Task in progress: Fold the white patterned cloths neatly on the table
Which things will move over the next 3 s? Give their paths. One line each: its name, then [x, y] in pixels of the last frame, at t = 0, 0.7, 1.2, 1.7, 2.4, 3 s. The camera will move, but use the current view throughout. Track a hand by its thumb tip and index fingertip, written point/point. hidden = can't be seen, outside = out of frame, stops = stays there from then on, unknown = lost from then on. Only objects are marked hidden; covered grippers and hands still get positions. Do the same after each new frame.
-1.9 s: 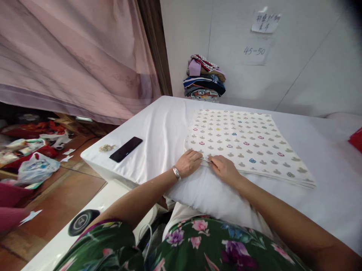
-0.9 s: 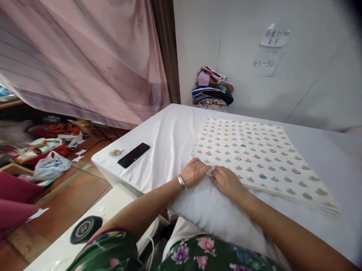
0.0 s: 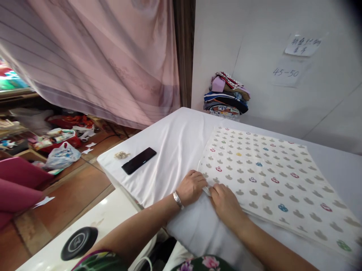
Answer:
white mushroom-patterned cloth: [266, 170] [269, 167] [267, 169] [267, 168] [258, 168] [254, 168]
left hand: [202, 187]/[207, 188] [200, 171]/[198, 164] [201, 160]/[198, 158] unknown
right hand: [213, 195]/[211, 197] [214, 195]/[205, 185] [213, 195]/[205, 188] [214, 196]/[204, 187] [210, 195]/[206, 186] [274, 229]/[264, 217]

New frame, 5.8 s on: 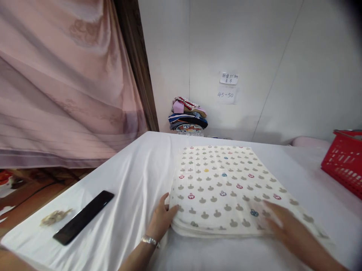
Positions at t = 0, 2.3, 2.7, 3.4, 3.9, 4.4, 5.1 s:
white mushroom-patterned cloth: [227, 183] [248, 187] [256, 81] [237, 155] [229, 186] [223, 179] [224, 176]
left hand: [176, 204]/[168, 194] [190, 120]/[189, 118] [189, 33]/[194, 26] unknown
right hand: [269, 223]/[265, 206] [316, 139]/[301, 144] outside unknown

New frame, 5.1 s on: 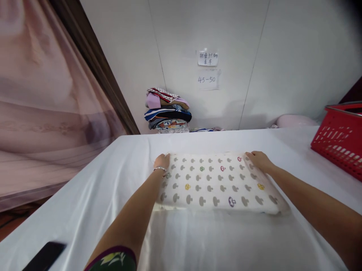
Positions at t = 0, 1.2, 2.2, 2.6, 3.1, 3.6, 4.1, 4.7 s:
white mushroom-patterned cloth: [215, 179] [209, 180] [209, 212] [208, 204] [208, 205] [210, 207] stops
left hand: [168, 155]/[166, 159] [157, 183]/[153, 179] [146, 225]/[138, 213] [180, 197]/[176, 184] [179, 195]/[175, 183] [183, 179]/[183, 172] [189, 172]/[189, 172] [189, 171]/[188, 172]
right hand: [247, 152]/[249, 159] [265, 182]/[263, 176] [284, 217]/[281, 198] [258, 175]/[256, 176] [259, 168]/[258, 172] [256, 169]/[255, 170] [252, 167]/[254, 172] [252, 167]/[252, 172]

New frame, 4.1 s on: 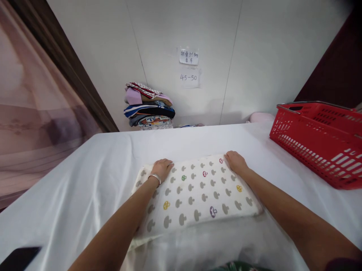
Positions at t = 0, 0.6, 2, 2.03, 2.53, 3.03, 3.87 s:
left hand: [173, 164]/[173, 164] [173, 163]/[172, 164] [175, 161]/[172, 165] [175, 161]/[172, 165] [172, 162]/[169, 166] [154, 167]/[145, 168] [143, 182]/[134, 181]

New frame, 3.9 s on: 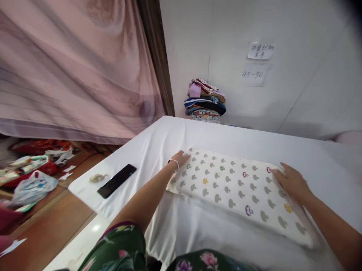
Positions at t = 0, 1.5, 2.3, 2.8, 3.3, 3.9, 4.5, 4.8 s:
white mushroom-patterned cloth: [232, 186] [231, 184] [231, 184] [231, 184] [231, 184] [227, 180] [224, 180] [223, 179]
left hand: [190, 156]/[183, 154] [205, 162]/[199, 153] [203, 156]/[196, 148] [204, 156]/[198, 149] [205, 157]/[199, 150] [232, 208]/[232, 187] [234, 214]/[236, 198] [233, 212]/[235, 198]
right hand: [273, 171]/[277, 166] [270, 210]/[265, 191] [267, 181]/[267, 171] [275, 172]/[271, 165] [271, 172]/[271, 166] [303, 220]/[300, 227] [295, 204]/[298, 206] [291, 199]/[296, 203]

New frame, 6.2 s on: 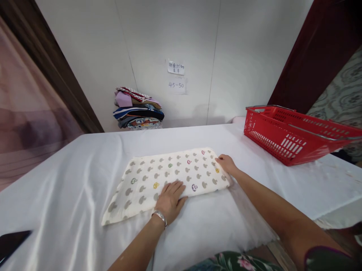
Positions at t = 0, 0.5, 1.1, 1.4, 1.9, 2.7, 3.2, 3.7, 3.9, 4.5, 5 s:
white mushroom-patterned cloth: [173, 175] [173, 175] [173, 174] [172, 174] [178, 174] [178, 175] [177, 172] [172, 168] stops
left hand: [184, 197]/[186, 187] [185, 197]/[186, 187] [184, 196]/[186, 187] [184, 196]/[186, 186] [148, 170]/[144, 166] [170, 153]/[169, 155] [189, 150]/[189, 146] [209, 148]/[208, 150] [211, 148]/[208, 150] [211, 148]/[208, 150] [213, 151]/[213, 148]

